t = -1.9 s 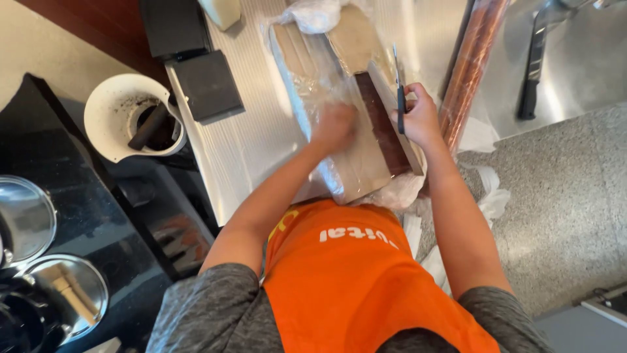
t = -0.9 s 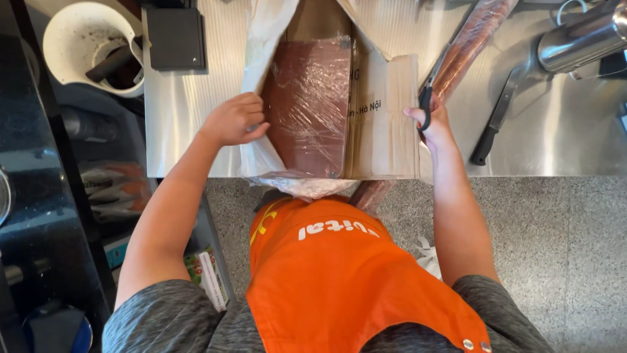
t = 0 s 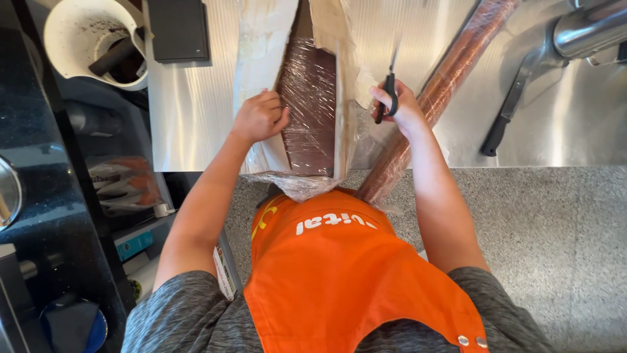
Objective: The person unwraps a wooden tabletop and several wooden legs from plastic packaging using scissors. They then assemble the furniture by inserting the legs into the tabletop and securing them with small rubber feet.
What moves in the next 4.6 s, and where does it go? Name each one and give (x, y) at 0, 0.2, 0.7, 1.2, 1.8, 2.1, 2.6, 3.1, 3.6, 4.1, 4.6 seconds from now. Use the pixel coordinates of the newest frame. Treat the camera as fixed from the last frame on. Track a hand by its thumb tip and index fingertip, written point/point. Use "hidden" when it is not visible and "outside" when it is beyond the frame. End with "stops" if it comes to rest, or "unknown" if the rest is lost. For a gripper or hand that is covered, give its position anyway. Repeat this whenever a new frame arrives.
black-handled scissors: (391, 78) (377, 89) (360, 68) stops
plastic-covered cardboard box: (299, 88) (294, 88) (293, 88) (307, 89) (332, 87) (297, 89) (275, 91) (273, 96) (256, 100) (271, 100) (212, 122)
plastic-wrapped wooden tabletop: (309, 103) (309, 103) (309, 103) (309, 89) (317, 83) (316, 82) (386, 81) (448, 79) (466, 72) (432, 69) (434, 77)
left hand: (287, 108)/(276, 116) (291, 108)/(279, 116) (292, 107)/(281, 112) (281, 95)/(272, 105) (274, 89)/(270, 96) (278, 98)/(268, 108) (234, 83)/(241, 99) (225, 71)/(225, 94) (249, 115)/(243, 112) (245, 122)/(236, 115) (169, 120)/(153, 96)
right hand: (372, 88)/(378, 89) (358, 107)/(377, 111) (280, 124)/(278, 129) (321, 131)/(341, 128) (346, 104)/(348, 90) (341, 113)/(357, 95) (436, 105)/(437, 89) (521, 101)/(518, 81) (493, 128)/(499, 123) (442, 124)/(444, 115) (442, 119)/(444, 112)

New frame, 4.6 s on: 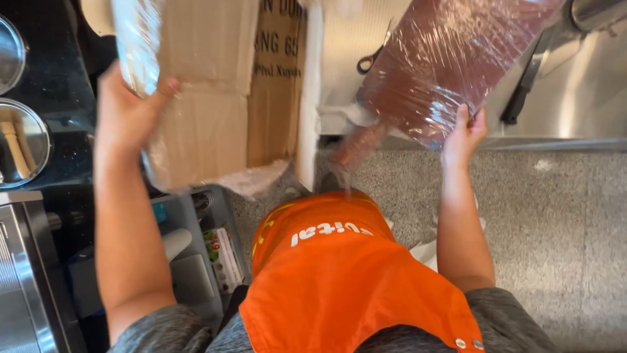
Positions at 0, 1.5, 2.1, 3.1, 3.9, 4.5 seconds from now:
plastic-covered cardboard box: (220, 88) (257, 42) stops
plastic-wrapped wooden tabletop: (460, 57) (505, 202) (514, 265) (491, 212) (447, 111) (426, 95)
left hand: (176, 81)/(160, 54) (443, 145)/(447, 136) (468, 235)/(472, 225) (426, 230)/(444, 204) (346, 101)/(339, 84) (357, 110)/(344, 90)
right hand: (464, 104)/(466, 97) (476, 263)/(481, 253) (470, 309)/(470, 300) (474, 253)/(469, 234) (484, 147)/(468, 129) (470, 110)/(449, 106)

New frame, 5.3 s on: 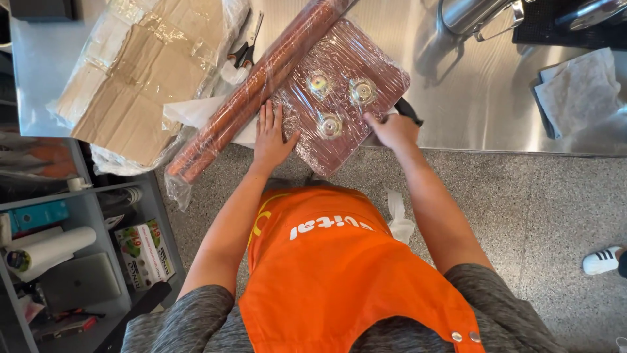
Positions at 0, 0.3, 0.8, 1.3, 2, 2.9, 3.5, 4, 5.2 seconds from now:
plastic-covered cardboard box: (152, 74) (152, 74) (152, 74) (152, 74) (151, 94) (147, 91) (72, 89) (115, 82) (100, 90)
plastic-wrapped wooden tabletop: (338, 98) (339, 94) (340, 99) (327, 108) stops
wrapped bundle of wooden legs: (263, 83) (263, 83) (263, 83) (263, 83) (263, 83) (263, 83) (263, 83) (263, 83) (272, 92)
black-handled kitchen knife: (407, 108) (406, 100) (433, 90) (453, 98) (346, 118) stops
white foam wrapping strip: (196, 113) (196, 113) (196, 113) (196, 113) (196, 113) (196, 113) (196, 113) (196, 113) (173, 93)
left hand: (299, 132)/(277, 102) (299, 130)/(278, 100) (299, 134)/(280, 103) (296, 133)/(281, 107) (160, 138)/(148, 135) (115, 99)/(117, 103) (99, 184)/(93, 143) (95, 157)/(81, 149) (235, 184)/(222, 160)
right hand: (364, 119)/(383, 138) (400, 104)/(417, 85) (446, 122)/(457, 111) (437, 129)/(465, 113) (184, 151)/(165, 121) (231, 119)/(218, 133) (150, 68)/(130, 71) (186, 132)/(201, 102) (172, 60)/(176, 64)

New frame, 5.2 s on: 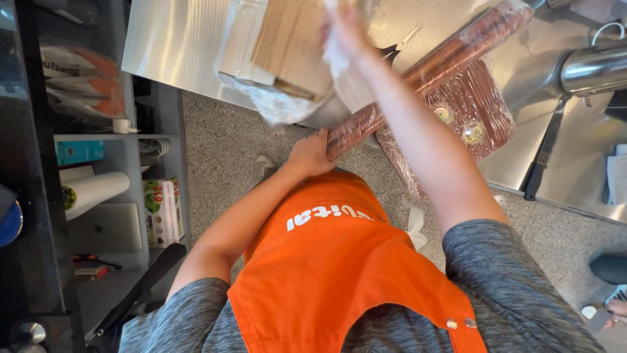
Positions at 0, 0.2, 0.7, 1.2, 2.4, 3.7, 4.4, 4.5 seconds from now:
wrapped bundle of wooden legs: (416, 83) (422, 75) (409, 78) (403, 82) (393, 81) (397, 82) stops
white foam wrapping strip: (339, 57) (345, 97) (380, 30) stops
left hand: (330, 163)/(323, 134) (337, 155)/(329, 133) (339, 146)/(326, 124) (300, 159)/(316, 135) (315, 138)/(298, 128) (280, 119)/(282, 120) (318, 135)/(335, 109) (320, 135)/(336, 109)
right hand: (328, 18)/(327, 24) (295, 95)/(303, 77) (352, 151)/(341, 167) (351, 137)/(342, 132) (340, 141)/(339, 142) (346, 140)/(350, 140) (339, 137)/(336, 136) (345, 136)/(341, 135)

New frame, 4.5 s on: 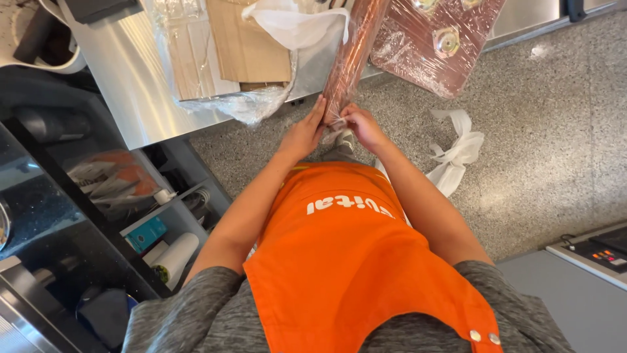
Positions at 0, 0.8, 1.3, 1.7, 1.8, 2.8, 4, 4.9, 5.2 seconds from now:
wrapped bundle of wooden legs: (358, 37) (354, 37) (351, 41) (357, 36) (359, 35) (375, 54) (403, 59) (444, 40) (433, 36)
left hand: (321, 131)/(321, 100) (308, 120)/(308, 113) (307, 121)/(309, 122) (321, 107)/(318, 97) (332, 101)/(326, 93) (352, 157)/(330, 115) (366, 159)/(358, 146) (382, 152)/(361, 137) (372, 154)/(355, 135)
right hand: (346, 116)/(341, 118) (343, 120)/(346, 120) (345, 124)/(340, 126) (353, 109)/(346, 98) (339, 116)/(341, 104) (379, 89)/(373, 107) (383, 136)/(390, 136) (380, 133)/(388, 126) (377, 128)/(385, 121)

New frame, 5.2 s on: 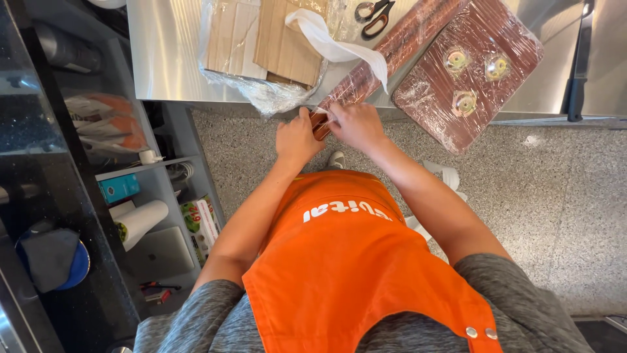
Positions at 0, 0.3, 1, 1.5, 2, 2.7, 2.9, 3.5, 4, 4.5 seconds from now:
wrapped bundle of wooden legs: (397, 47) (394, 48) (380, 58) (354, 69) (395, 38) (414, 10) (385, 19) (372, 32) (357, 43) (356, 50)
left hand: (319, 144)/(306, 120) (318, 146)/(303, 118) (324, 137)/(326, 135) (320, 122)/(325, 125) (378, 42)/(397, 70) (402, 14)/(420, 43) (368, 47)/(374, 70) (312, 127)/(310, 121) (299, 139)/(295, 132) (302, 139)/(301, 131)
right hand: (330, 120)/(338, 115) (335, 108)/(345, 103) (337, 118)/(344, 119) (346, 96)/(353, 106) (416, 36)/(406, 54) (436, 13)/(420, 29) (388, 46)/(377, 47) (324, 109)/(330, 111) (324, 104)/(333, 106) (397, 70)/(395, 68)

